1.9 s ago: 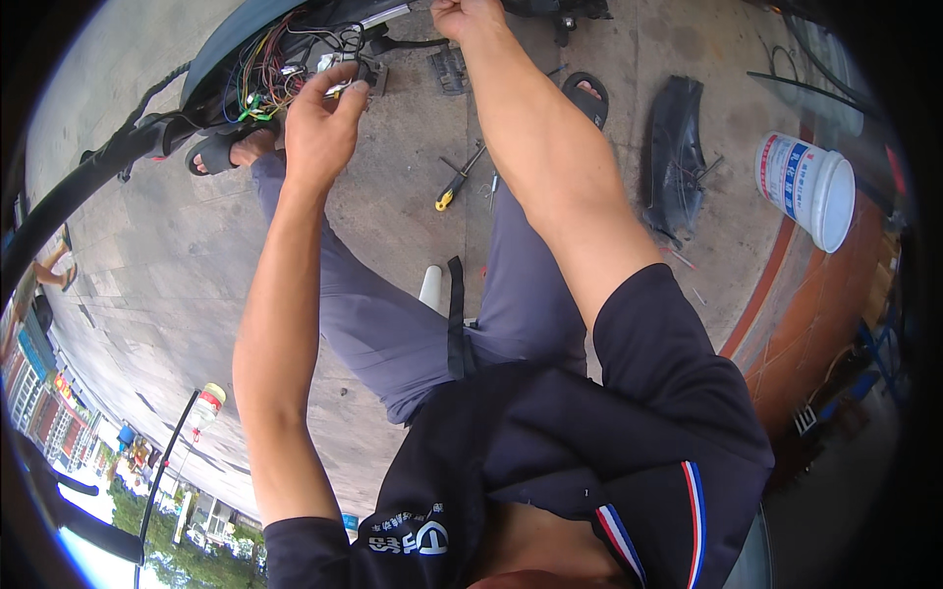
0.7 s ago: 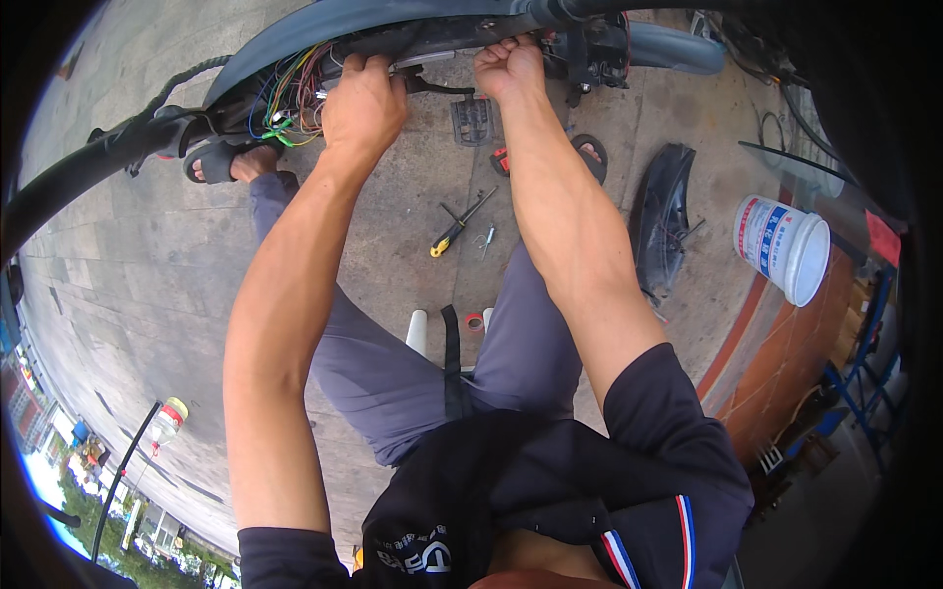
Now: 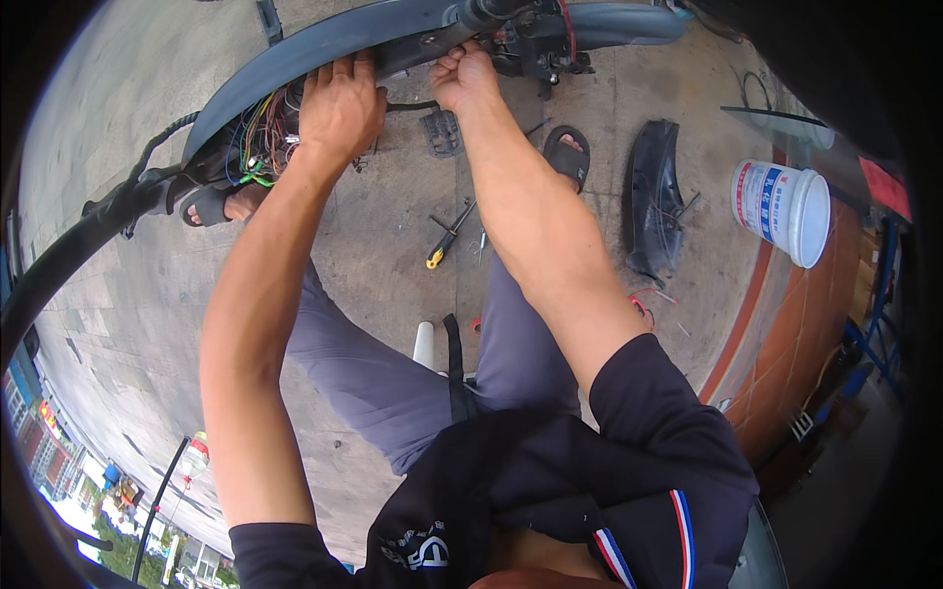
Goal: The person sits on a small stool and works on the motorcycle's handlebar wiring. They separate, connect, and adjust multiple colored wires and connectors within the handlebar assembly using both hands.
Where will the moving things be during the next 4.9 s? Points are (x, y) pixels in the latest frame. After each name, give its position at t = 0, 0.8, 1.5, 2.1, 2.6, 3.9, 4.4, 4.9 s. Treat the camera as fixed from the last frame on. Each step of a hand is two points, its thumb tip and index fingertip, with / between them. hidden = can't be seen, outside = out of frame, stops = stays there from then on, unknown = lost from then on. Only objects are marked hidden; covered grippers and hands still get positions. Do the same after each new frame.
left hand: (382, 83)/(360, 45) (416, 65)/(390, 36) (418, 66)/(398, 40) (361, 265)/(350, 227) (362, 358)/(350, 341) (323, 223)/(326, 208) (315, 117)/(335, 109) (300, 127)/(311, 121)

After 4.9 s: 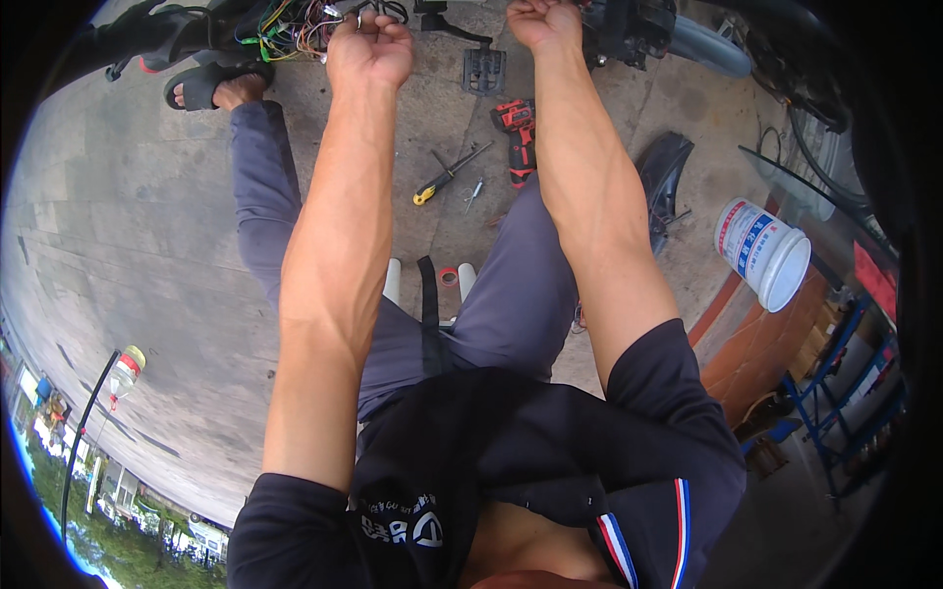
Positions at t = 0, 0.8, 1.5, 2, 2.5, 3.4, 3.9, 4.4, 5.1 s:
left hand: (342, 16)/(359, 12) (408, 18)/(414, 18) outside outside outside (404, 198)/(399, 186) (361, 232)/(358, 223) (367, 242)/(364, 234) (366, 242)/(363, 234)

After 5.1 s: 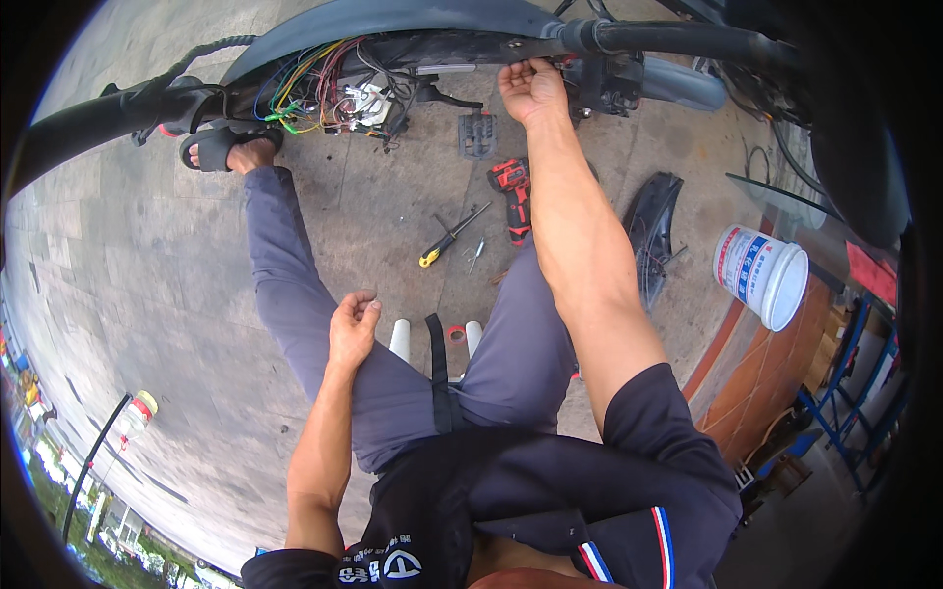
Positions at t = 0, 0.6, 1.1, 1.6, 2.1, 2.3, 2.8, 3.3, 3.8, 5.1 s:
left hand: (377, 304)/(373, 297) (397, 61)/(407, 71) (297, 78)/(310, 83) (309, 70)/(321, 75) (298, 83)/(311, 92) (299, 92)/(309, 100) (252, 245)/(257, 242) (290, 301)/(295, 298) (312, 307)/(315, 304) (354, 58)/(324, 67)
right hand: (532, 52)/(527, 56) (530, 48)/(526, 56) (527, 51)/(523, 53) (528, 50)/(524, 51) (521, 52)/(519, 53) (511, 50)/(508, 51) (486, 45)/(487, 44) (508, 48)/(505, 49) (513, 47)/(511, 48) (513, 52)/(515, 49)

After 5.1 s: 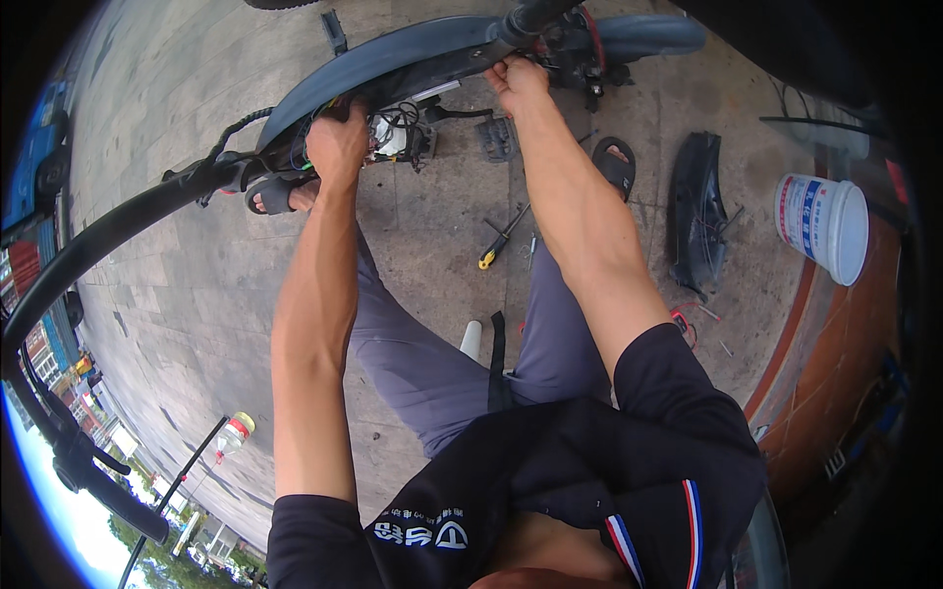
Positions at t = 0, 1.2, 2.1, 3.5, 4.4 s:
left hand: (358, 103)/(340, 115) (326, 113)/(327, 114) (333, 118)/(336, 121) (354, 113)/(358, 124) (344, 114)/(343, 128)

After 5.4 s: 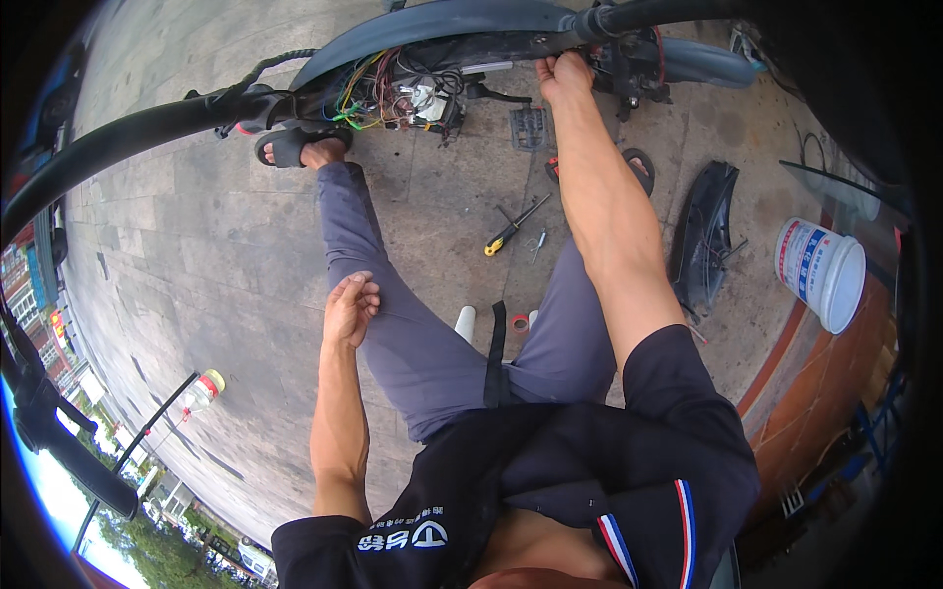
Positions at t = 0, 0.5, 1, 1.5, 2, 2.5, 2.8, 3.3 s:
left hand: (358, 275)/(367, 274) (362, 352)/(369, 349) (365, 360)/(372, 355) (461, 316)/(465, 313) (414, 126)/(419, 127) (519, 189)/(518, 188) (495, 182)/(495, 180) (411, 132)/(419, 130)
right hand: (562, 42)/(563, 42) (556, 53)/(553, 55) (600, 102)/(594, 98) (569, 125)/(565, 120) (517, 142)/(519, 132) (467, 121)/(476, 81) (458, 121)/(462, 99) (473, 91)/(473, 86)

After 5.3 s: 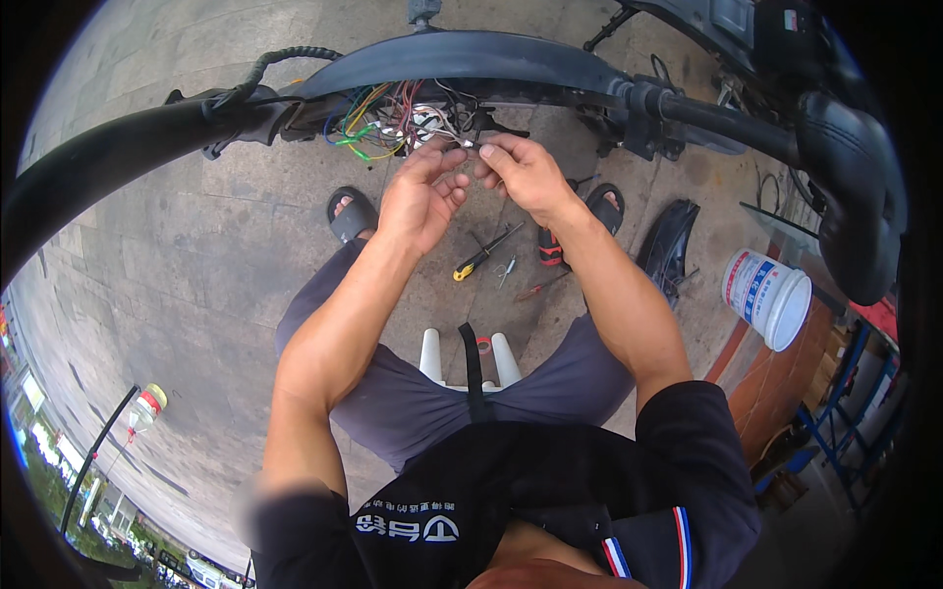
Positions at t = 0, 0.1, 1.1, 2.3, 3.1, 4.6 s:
left hand: (436, 153)/(445, 142) (434, 151)/(443, 141) (422, 149)/(422, 150) (440, 154)/(431, 152) (417, 146)/(405, 129) (374, 123)/(369, 122)
right hand: (483, 149)/(474, 152) (482, 149)/(473, 153) (468, 192)/(469, 163) (471, 175)/(462, 157) (468, 160)/(464, 142) (461, 163)/(456, 145)

